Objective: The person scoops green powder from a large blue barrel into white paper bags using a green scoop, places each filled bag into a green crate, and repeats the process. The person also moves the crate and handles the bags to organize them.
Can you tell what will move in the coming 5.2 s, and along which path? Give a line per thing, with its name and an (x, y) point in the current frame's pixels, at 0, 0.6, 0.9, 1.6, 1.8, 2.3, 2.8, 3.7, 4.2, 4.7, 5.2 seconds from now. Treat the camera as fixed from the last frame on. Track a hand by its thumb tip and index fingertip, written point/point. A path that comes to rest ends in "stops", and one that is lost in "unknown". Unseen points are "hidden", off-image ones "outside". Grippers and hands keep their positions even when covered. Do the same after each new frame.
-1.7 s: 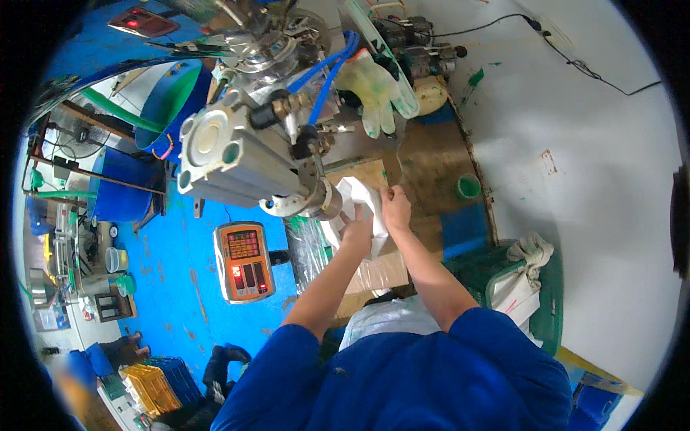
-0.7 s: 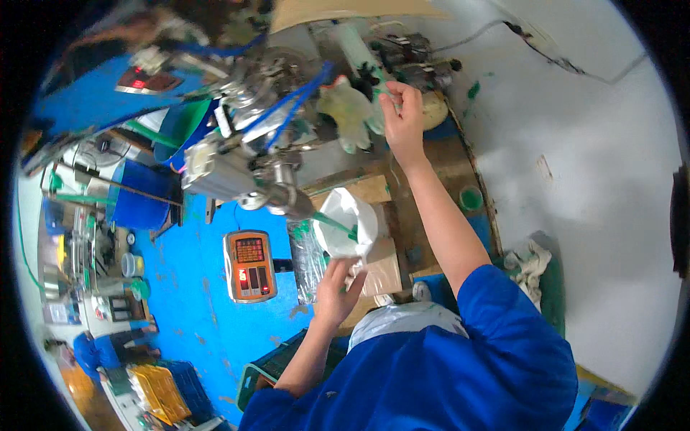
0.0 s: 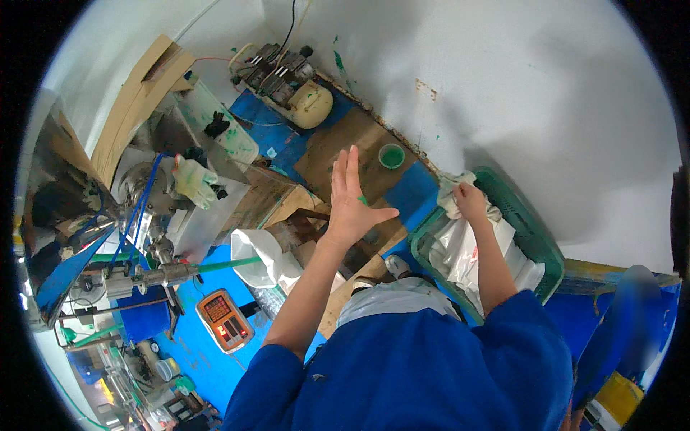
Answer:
stained white rag: (457, 194) (387, 166) (374, 230) (425, 175) (467, 207) stops
green-coated ladle with black handle: hidden hidden hidden hidden hidden (171, 280) (173, 276) (223, 300) (265, 286) (267, 292) (167, 291)
left hand: (391, 213)/(350, 148) (395, 186)/(387, 145) (374, 213)/(355, 176) (364, 270)/(342, 232) (378, 320)/(370, 302) (273, 365)/(262, 363) (177, 291)/(165, 282) (202, 330)/(202, 329) (254, 306)/(253, 305) (242, 336)/(248, 337) (160, 342)/(165, 342)
right hand: (457, 190)/(461, 194) (394, 162)/(386, 160) (349, 179)/(352, 188) (475, 189)/(467, 179) (508, 250)/(499, 237) (400, 235)/(396, 223) (367, 283)/(367, 270) (384, 275)/(386, 262) (405, 272)/(407, 259) (396, 270)/(397, 258) (370, 271)/(370, 263)

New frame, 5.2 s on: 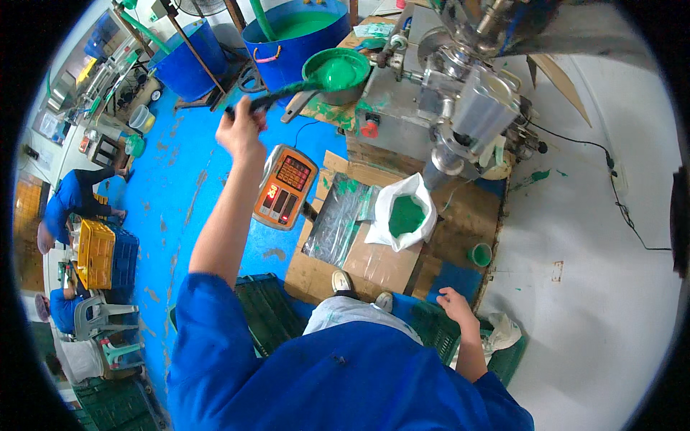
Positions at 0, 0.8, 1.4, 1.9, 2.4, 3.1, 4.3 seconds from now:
white paper bag: (403, 213) (409, 218) (256, 346) (188, 350) (190, 323) hidden hidden
white paper bag: hidden hidden hidden hidden hidden (468, 355) (404, 198)
green-coated ladle with black handle: (313, 84) (336, 91) (336, 91) hidden hidden hidden hidden
left hand: (251, 100)/(252, 106) (385, 233)/(382, 230) (249, 339)/(245, 343) (219, 350)/(218, 356) (193, 351)/(187, 352) (379, 298)/(384, 289) (379, 175)/(371, 175)
right hand: (440, 296)/(443, 290) (441, 192)/(439, 193) (283, 275)/(286, 271) (189, 338)/(183, 332) (179, 276)/(179, 271) (477, 349)/(472, 357) (438, 191)/(435, 202)

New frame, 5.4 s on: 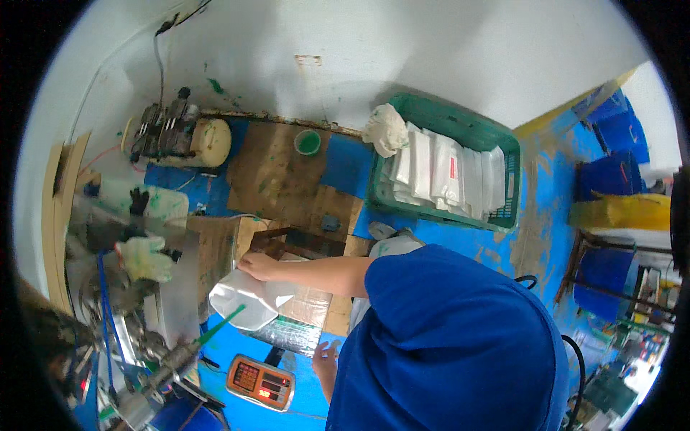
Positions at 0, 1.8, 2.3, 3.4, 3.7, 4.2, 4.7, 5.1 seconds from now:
white paper bag: (248, 298) (271, 315) stops
white paper bag: (445, 170) (456, 154) (449, 181) (442, 227) stops
green-coated ladle with black handle: (189, 377) (189, 377) (189, 377) (189, 377) (189, 377) (181, 390) (256, 359) (274, 337)
left hand: (331, 349)/(326, 345) (357, 306)/(354, 306) (381, 334)/(376, 337) (419, 336)/(399, 338) (251, 399)/(240, 410) (187, 417)/(183, 418) (262, 394)/(258, 393) (272, 356)/(273, 354)
right hand: (238, 262)/(244, 268) (493, 146)/(490, 148) (459, 172)/(458, 163) (387, 283)/(383, 280) (367, 262)/(366, 256) (384, 269)/(383, 261) (377, 258)/(375, 247) (394, 237)/(390, 227)

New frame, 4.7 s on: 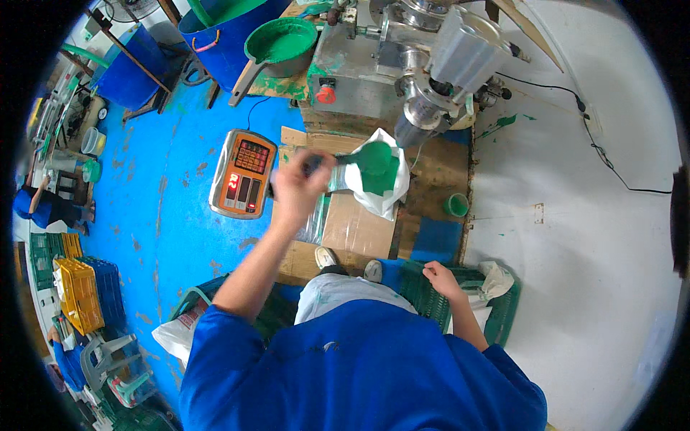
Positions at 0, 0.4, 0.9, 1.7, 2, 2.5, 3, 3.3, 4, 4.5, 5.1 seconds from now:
white paper bag: (379, 178) (379, 178) (379, 178) (379, 178) (381, 180) (367, 261) (276, 420) (289, 386) (264, 374) hidden hidden
white paper bag: (478, 317) (478, 317) (478, 317) (478, 317) (478, 317) (478, 317) (478, 317) (478, 317) (478, 317) (472, 312) (406, 244)
green-coated ladle with black handle: (354, 158) (362, 178) (354, 174) (268, 54) stops
left hand: (330, 165)/(327, 159) (359, 177)/(356, 178) (295, 189)/(296, 196) (284, 117)/(282, 114) (374, 198)/(375, 194) (344, 275)/(345, 271) (299, 429)/(297, 424) (303, 399)/(305, 399) (236, 371)/(234, 370) (342, 296)/(342, 295) (363, 223)/(369, 228)
right hand: (424, 271)/(428, 267) (440, 282)/(442, 278) (439, 272)/(441, 267) (417, 154)/(420, 155) (386, 141)/(387, 152) (383, 210)/(387, 211) (258, 412)/(254, 403) (279, 382)/(274, 374) (343, 288)/(343, 285) (471, 308)/(465, 311) (376, 221)/(373, 231)

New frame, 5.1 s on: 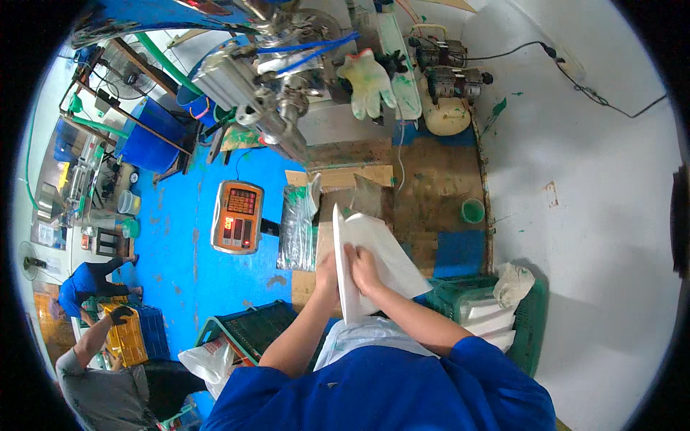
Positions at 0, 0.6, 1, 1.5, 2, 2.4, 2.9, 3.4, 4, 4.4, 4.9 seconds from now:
white paper bag: (372, 262) (347, 194) (345, 199) (341, 200) (351, 204) stops
left hand: (335, 248)/(347, 253) (323, 175)/(319, 170) (348, 208)/(357, 194) (303, 265)/(303, 261) (236, 190)/(226, 188) (228, 120)/(220, 119) (235, 127)/(229, 112) (231, 146)/(227, 137) (240, 207)/(240, 208) (375, 298)/(374, 270) (346, 268)/(371, 261)
right hand: (347, 245)/(350, 255) (378, 180)/(383, 189) (371, 184)/(376, 187) (374, 180)/(372, 185) (401, 201)/(397, 206) (439, 270)/(437, 276) (424, 287)/(427, 290) (422, 292)/(425, 294) (407, 285)/(408, 286) (351, 251)/(316, 255) (368, 304)/(363, 277)

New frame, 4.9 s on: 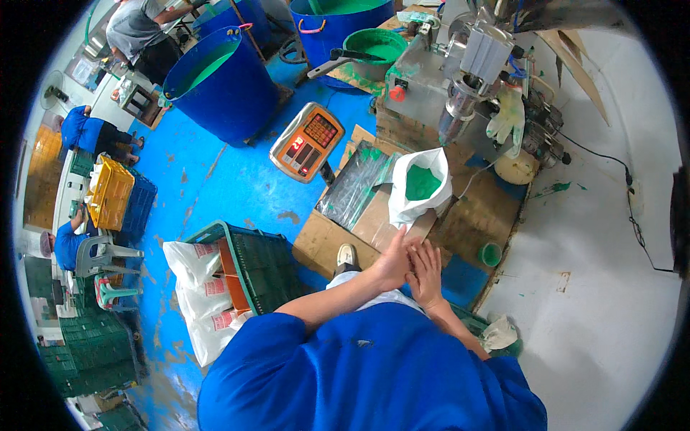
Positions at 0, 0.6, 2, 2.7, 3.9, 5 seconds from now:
white paper bag: (419, 186) (419, 186) (419, 186) (419, 186) (426, 187) (236, 315)
green-coated ladle with black handle: (359, 55) (362, 55) (408, 184) (403, 176) (375, 65) (375, 65)
left hand: (404, 232)/(422, 238) (356, 59)/(348, 40) (412, 189)/(410, 182) (351, 155)/(349, 163) (399, 197)/(395, 196) (247, 329)/(245, 326)
right hand: (403, 273)/(412, 248) (440, 294)/(441, 295) (452, 310)/(450, 311) (449, 301)/(449, 301) (447, 168)/(451, 172) (223, 303)/(221, 297)

